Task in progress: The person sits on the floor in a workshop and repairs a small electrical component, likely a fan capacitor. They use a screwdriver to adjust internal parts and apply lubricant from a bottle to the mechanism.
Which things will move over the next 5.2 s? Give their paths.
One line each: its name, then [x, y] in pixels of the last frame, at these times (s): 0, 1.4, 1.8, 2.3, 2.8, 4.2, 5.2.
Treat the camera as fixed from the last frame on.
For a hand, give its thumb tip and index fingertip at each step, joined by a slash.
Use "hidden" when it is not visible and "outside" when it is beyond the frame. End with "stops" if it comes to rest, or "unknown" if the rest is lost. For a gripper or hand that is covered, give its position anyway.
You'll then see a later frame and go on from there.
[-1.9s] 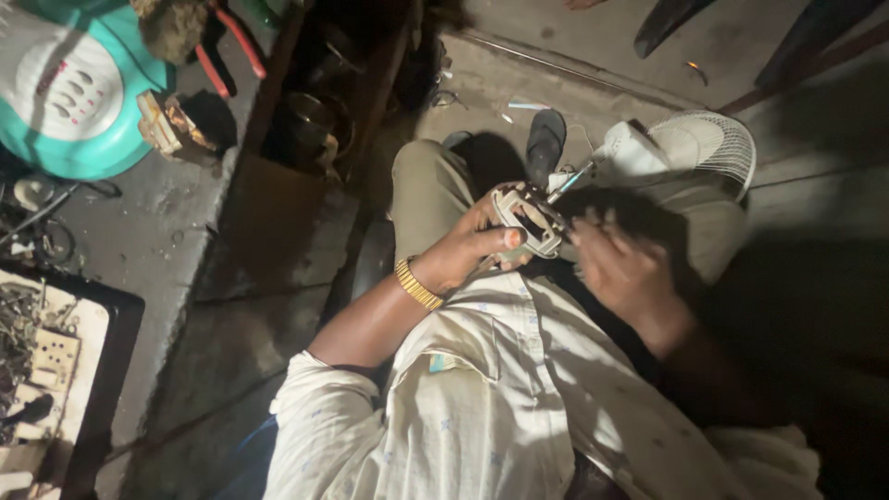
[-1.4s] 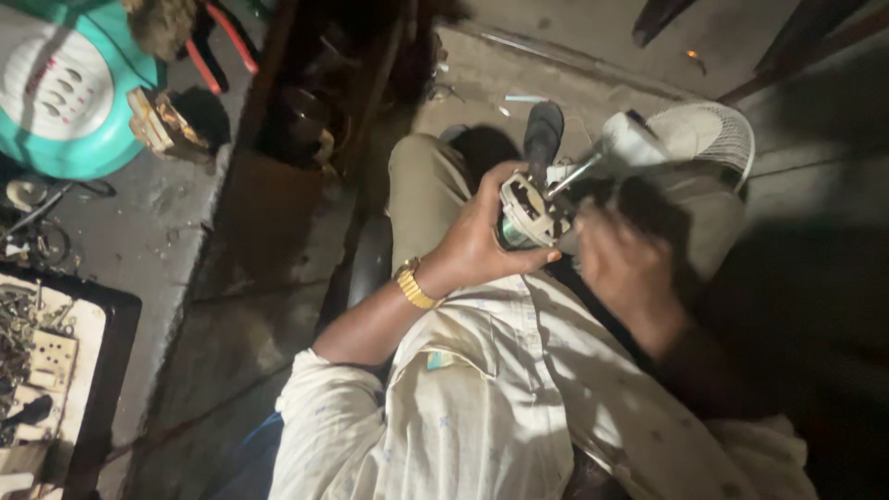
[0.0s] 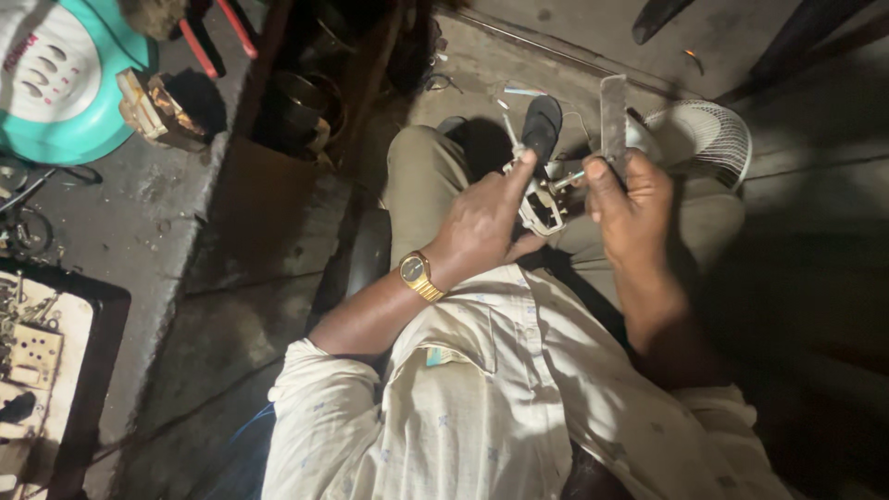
flat metal file: [613, 128] [589, 197] [586, 201] [586, 188] [585, 176] [587, 192] [582, 196]
left hand: [540, 240]/[520, 149] [565, 231]/[535, 161] [566, 230]/[537, 164] [569, 232]/[542, 167] [560, 233]/[550, 174] [572, 239]/[541, 168] [566, 240]/[545, 176]
right hand: [592, 167]/[589, 167] [604, 225]/[607, 203] [599, 216]/[591, 195] [603, 212]/[596, 197] [604, 212]/[600, 189] [606, 223]/[595, 193] [603, 233]/[593, 202]

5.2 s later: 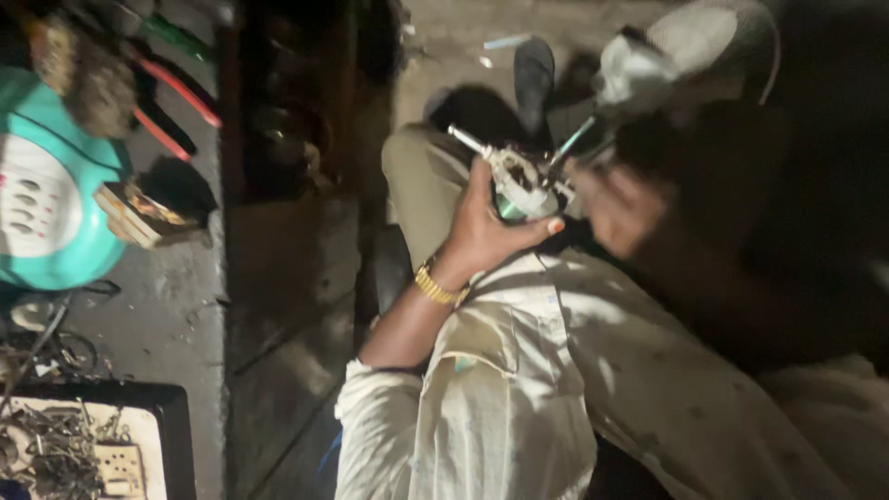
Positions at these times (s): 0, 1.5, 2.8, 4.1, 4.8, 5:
small metal fan motor with shaft: [525, 186] [309, 206] [184, 273] [186, 274] [183, 267] [182, 267]
flat metal file: [563, 169] [335, 179] [198, 248] [186, 235] [180, 255] [185, 233]
left hand: [557, 224]/[517, 160] [358, 230]/[281, 181] [222, 277]/[118, 283] [230, 273]/[103, 276] [215, 271]/[123, 274] [213, 271]/[124, 275]
right hand: [597, 202]/[575, 175] [383, 190]/[338, 172] [252, 238]/[189, 243] [248, 222]/[187, 229] [235, 240]/[178, 246] [238, 229]/[177, 227]

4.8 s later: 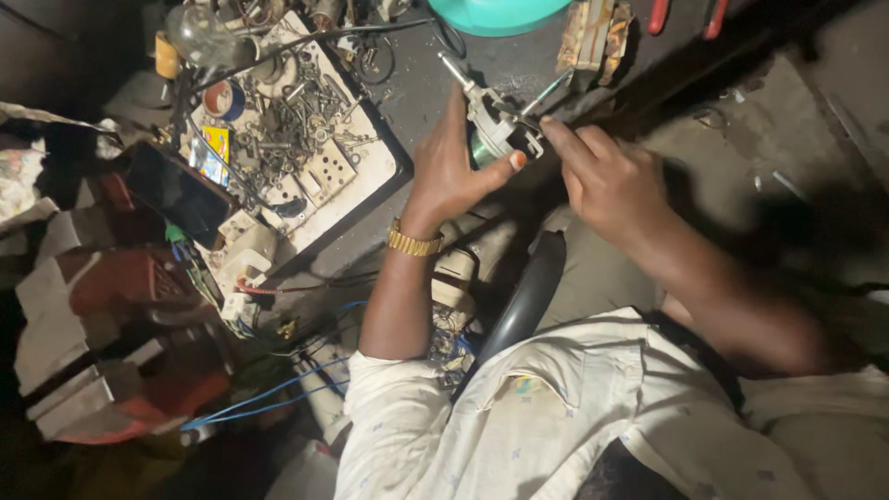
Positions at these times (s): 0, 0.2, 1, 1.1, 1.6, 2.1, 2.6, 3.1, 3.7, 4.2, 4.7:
small metal fan motor with shaft: [500, 128] [499, 128] [502, 134] [501, 129] [497, 128] [496, 128] [497, 126] [494, 126] [489, 125] [481, 113] [490, 120]
flat metal file: [531, 126] [563, 122] [539, 126] [539, 124] [538, 117] [526, 119] [532, 99] [545, 124] [522, 104] [510, 103] [519, 89]
left hand: [522, 160]/[453, 79] [522, 160]/[451, 81] [517, 159]/[460, 86] [517, 161]/[458, 91] [517, 153]/[456, 84] [517, 154]/[454, 84] [526, 157]/[446, 72] [528, 165]/[453, 65] [525, 161]/[438, 59] [515, 153]/[431, 43] [519, 163]/[440, 52]
right hand: [570, 162]/[548, 124] [589, 161]/[576, 116] [573, 148]/[556, 107] [585, 136]/[569, 91] [581, 137]/[560, 96] [570, 147]/[539, 107] [575, 153]/[553, 105] [579, 164]/[562, 119] [568, 142]/[542, 101] [552, 148]/[526, 99] [560, 146]/[542, 93]

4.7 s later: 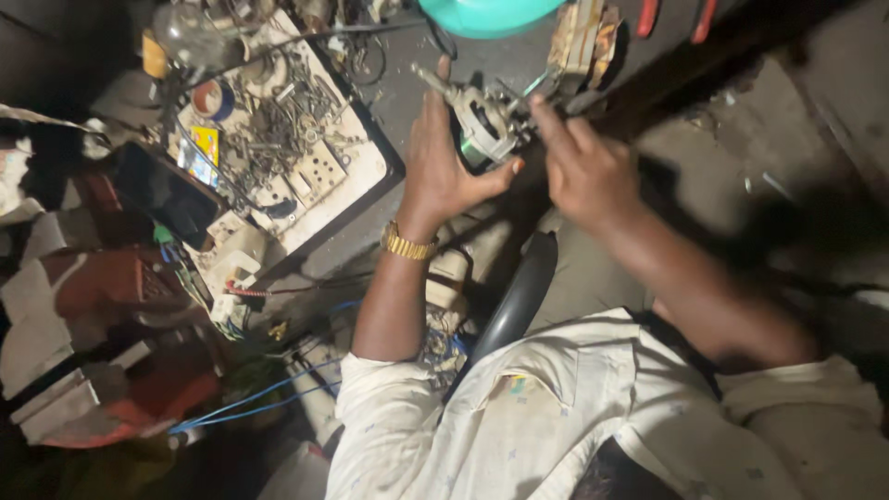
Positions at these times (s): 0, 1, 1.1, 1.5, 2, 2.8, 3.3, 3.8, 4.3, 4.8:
small metal fan motor with shaft: [488, 126] [772, 266] [797, 281] [831, 303] [835, 310] [821, 329] [819, 327] [819, 322] [807, 309] [826, 308]
flat metal file: [515, 96] [797, 259] [812, 230] [843, 289] [856, 287] [846, 318] [821, 320] [857, 295] [842, 303] [828, 310]
left hand: [517, 168]/[438, 62] [774, 312]/[790, 168] [790, 325]/[823, 183] [822, 355]/[868, 211] [807, 362]/[855, 236] [799, 372]/[862, 250] [803, 367]/[866, 256] [800, 367]/[855, 249] [797, 364]/[833, 257] [807, 357]/[865, 233]
right hand: [557, 150]/[538, 100] [783, 302]/[829, 267] [786, 302]/[831, 262] [811, 342]/[854, 312] [828, 349]/[875, 320] [826, 367]/[874, 336] [807, 360]/[852, 332] [830, 353]/[879, 325] [825, 362]/[865, 337] [813, 368]/[851, 332]

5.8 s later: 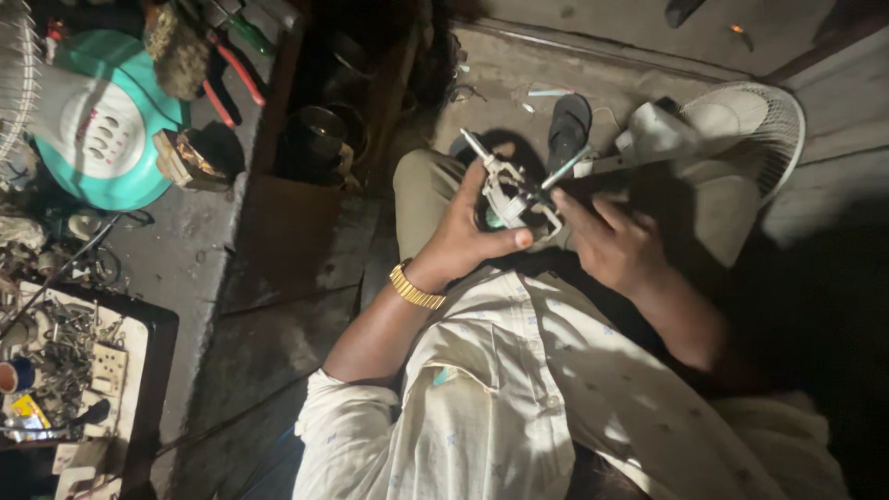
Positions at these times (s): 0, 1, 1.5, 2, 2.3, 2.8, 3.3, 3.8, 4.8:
flat metal file: [536, 190] [583, 182] [601, 166] [597, 184] [606, 158] [569, 202] [566, 195] [553, 178] [553, 203]
left hand: [533, 238]/[512, 148] [555, 247]/[502, 143] [557, 252]/[507, 139] [541, 223]/[520, 167] [552, 235]/[488, 133] [553, 240]/[494, 131] [544, 226]/[489, 141] [550, 249]/[506, 156] [545, 237]/[502, 161]
right hand: [581, 221]/[564, 195] [587, 203]/[589, 179] [590, 196]/[586, 172] [579, 204]/[568, 193] [597, 201]/[610, 181] [596, 223]/[600, 207] [586, 212]/[587, 195] [574, 199]/[573, 181] [576, 211]/[572, 191]

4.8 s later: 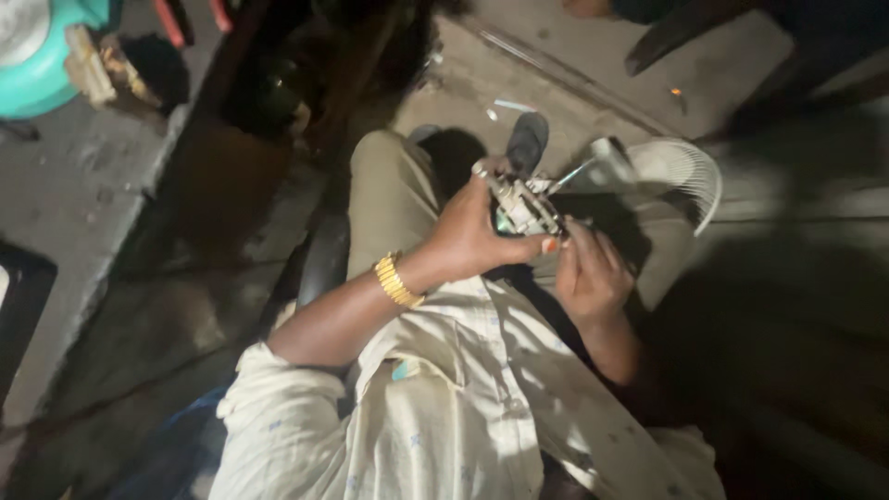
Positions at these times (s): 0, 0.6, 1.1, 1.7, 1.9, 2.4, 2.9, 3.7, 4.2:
small metal fan motor with shaft: [524, 207] [517, 202] [514, 195] [523, 198] [532, 200] [534, 184] [528, 184] stops
flat metal file: [556, 212] [544, 205] [547, 203] [556, 196] [562, 197] [568, 183] [566, 182] [560, 185] [553, 197]
left hand: [547, 245]/[514, 161] [542, 236]/[516, 167] [538, 223]/[524, 180] [545, 241]/[515, 148] [549, 244]/[515, 142] [549, 231]/[520, 127] [547, 227]/[511, 121] [545, 227]/[508, 101] [545, 231]/[505, 107]
right hand: [577, 225]/[577, 204] [570, 220]/[570, 201] [571, 221]/[573, 209] [569, 220]/[570, 204] [575, 214]/[578, 197] [580, 199]/[584, 184] [580, 192]/[581, 177] [579, 190]/[580, 176] [571, 205]/[572, 187]

